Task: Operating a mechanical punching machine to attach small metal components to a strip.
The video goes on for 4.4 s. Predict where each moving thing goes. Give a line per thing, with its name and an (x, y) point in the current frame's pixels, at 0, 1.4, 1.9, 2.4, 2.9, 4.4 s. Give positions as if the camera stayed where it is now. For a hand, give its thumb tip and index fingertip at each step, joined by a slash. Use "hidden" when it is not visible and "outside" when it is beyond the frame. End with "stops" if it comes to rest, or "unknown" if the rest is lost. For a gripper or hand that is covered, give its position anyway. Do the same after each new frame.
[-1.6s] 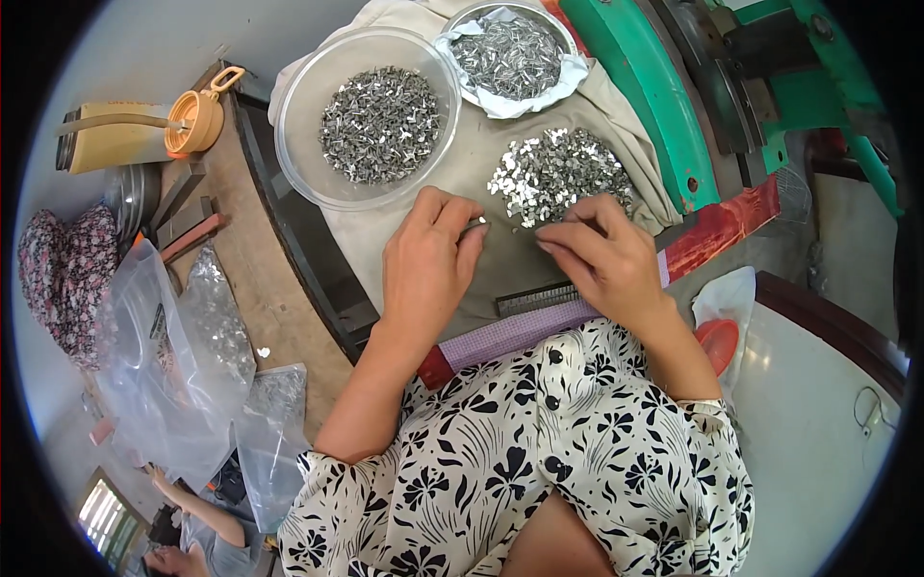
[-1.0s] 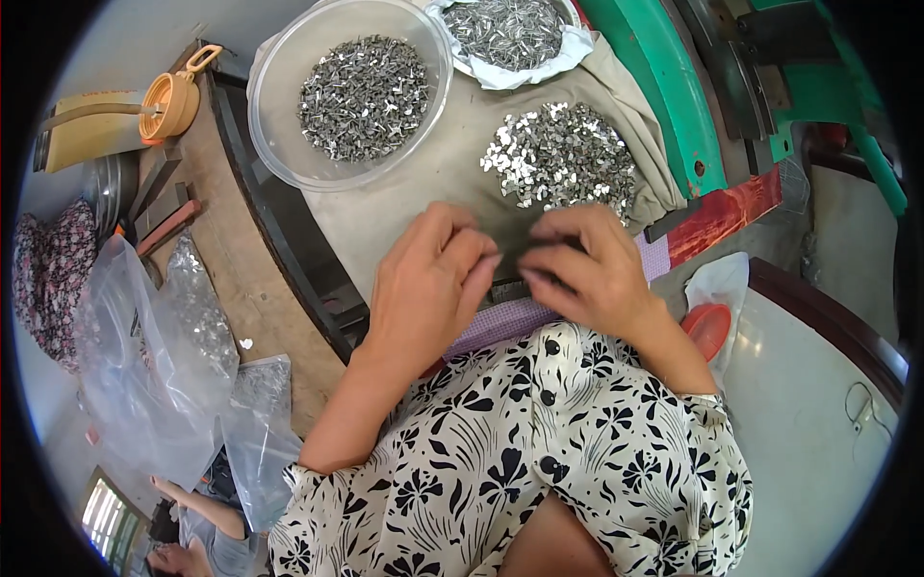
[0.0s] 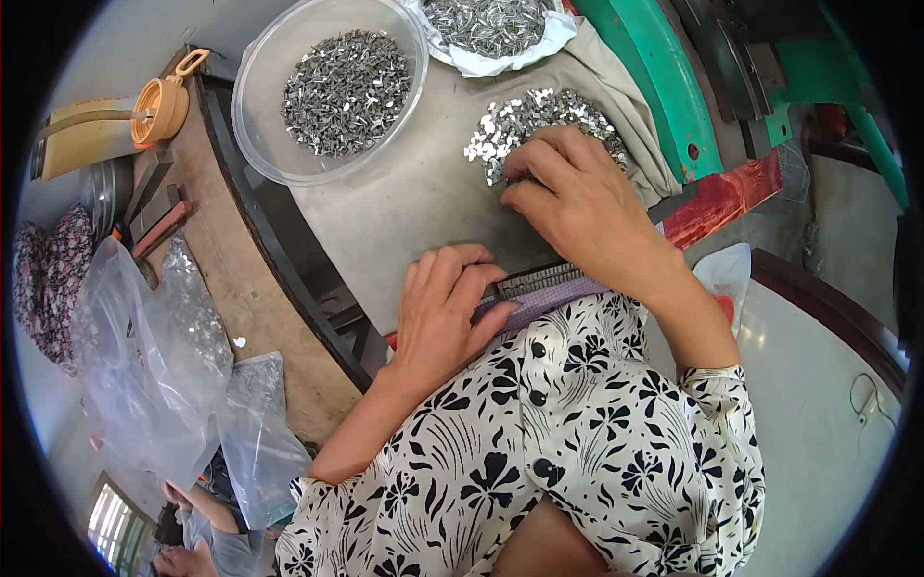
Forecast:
left hand: (503, 305)/(495, 283) (490, 213)/(498, 193) (483, 200)/(482, 193) (471, 198)/(469, 192) (493, 200)/(485, 195) (501, 208)/(495, 199)
right hand: (524, 209)/(516, 195) (647, 410)/(632, 383) (633, 423)/(612, 411) (618, 432)/(592, 420) (633, 422)/(619, 413) (680, 549)/(701, 558)

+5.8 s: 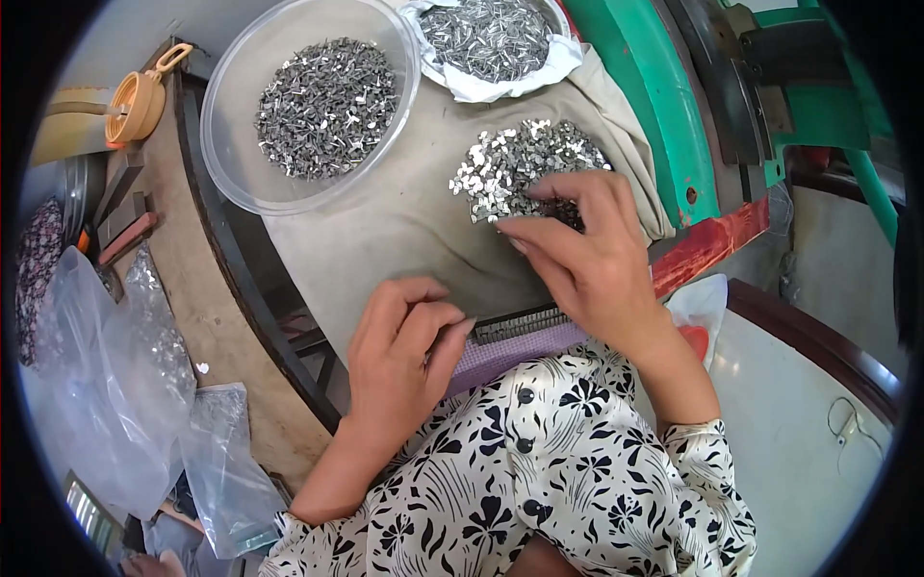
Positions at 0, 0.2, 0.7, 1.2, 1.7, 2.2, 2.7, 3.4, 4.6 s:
dark slotted metal strip: (520, 323) (523, 323) (516, 324) (507, 323) (520, 323) (522, 324) (518, 327) (517, 326) (514, 342)
left hand: (458, 327)/(449, 316) (475, 340)/(466, 328) (489, 347)/(479, 332) (487, 347)/(482, 331) (489, 348)/(481, 323) (506, 345)/(502, 318) (505, 345)/(498, 325) (495, 351)/(485, 330) (485, 365)/(479, 348)
right hand: (529, 245)/(517, 225) (508, 240)/(494, 219) (481, 254)/(475, 243) (534, 341)/(522, 328) (507, 251)/(498, 240) (512, 258)/(509, 248) (541, 315)/(538, 300) (529, 286)/(536, 280) (539, 322)/(540, 317)

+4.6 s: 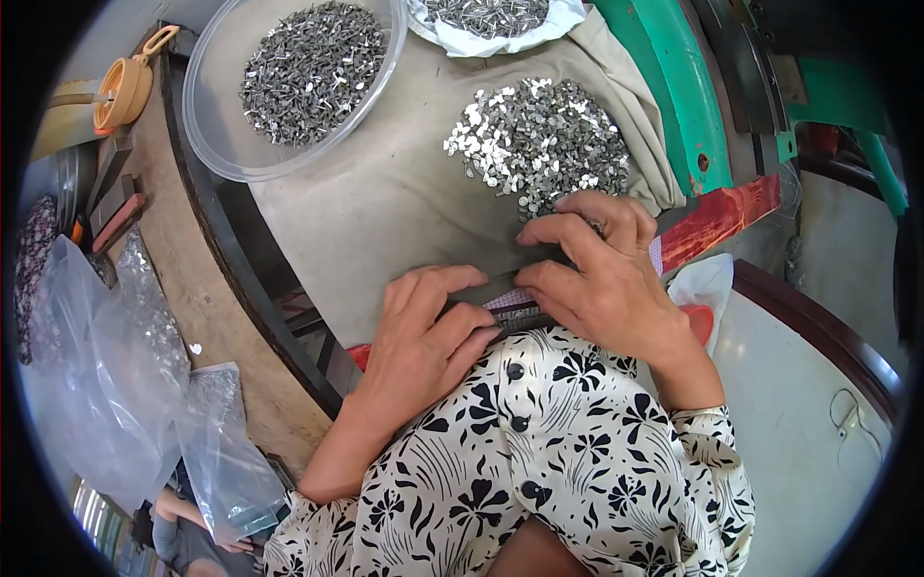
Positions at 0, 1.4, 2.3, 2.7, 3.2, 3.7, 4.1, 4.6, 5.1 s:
dark slotted metal strip: (517, 314) (513, 295) (537, 285) (522, 292) stops
left hand: (486, 339)/(480, 321) (495, 316)/(486, 296) (512, 311)/(511, 293) (501, 316)/(488, 287) (504, 318)/(497, 290) (499, 319)/(494, 287) (501, 314)/(497, 295) (512, 313)/(504, 294) (514, 317)/(505, 294)
right hand: (543, 293)/(544, 287) (538, 307)/(538, 294) (578, 227)/(576, 212) (538, 242)/(541, 231) (550, 275)/(551, 266) (550, 238)/(544, 225) (537, 240)/(538, 229) (562, 243)/(546, 236) (553, 295)/(559, 283)

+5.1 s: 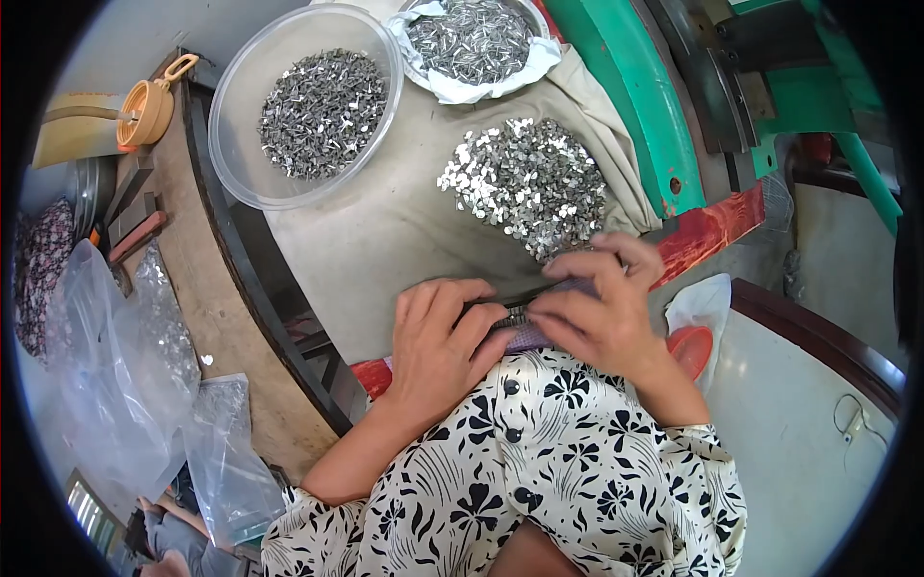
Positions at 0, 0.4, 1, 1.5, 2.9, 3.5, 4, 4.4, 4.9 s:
right hand: (540, 316)/(544, 304) (526, 264)/(510, 238) (545, 264)/(540, 251) (515, 267)/(513, 259) (536, 316)/(538, 305) (526, 302)/(529, 299) (536, 308)/(535, 305) (536, 259)/(537, 251) (517, 244)/(511, 234)

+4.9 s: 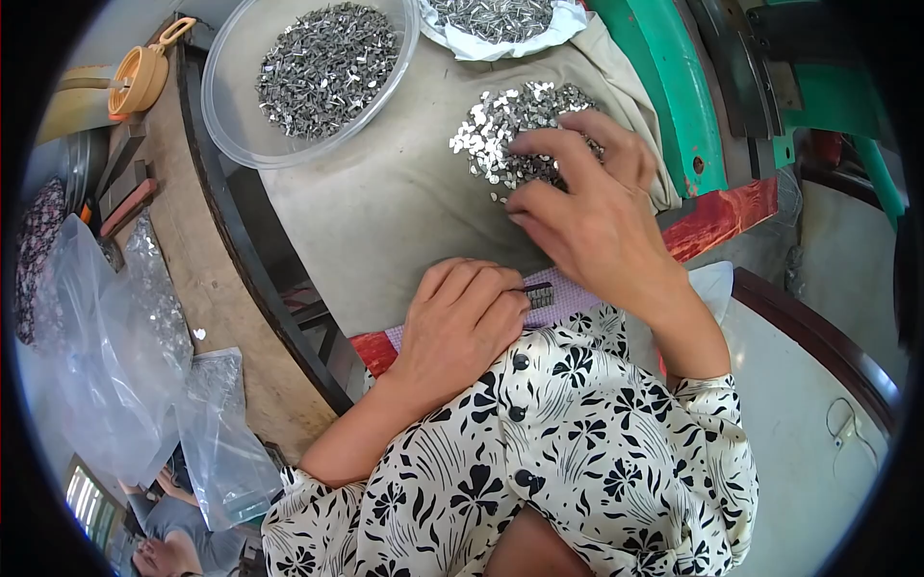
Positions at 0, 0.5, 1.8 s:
dark slotted metal strip: (527, 297) (509, 305) (532, 310)
left hand: (515, 317)/(514, 302) (489, 333)/(479, 304) (512, 315)/(513, 300)
right hand: (531, 214)/(526, 203) (552, 285)/(548, 279) (554, 310)/(556, 299)

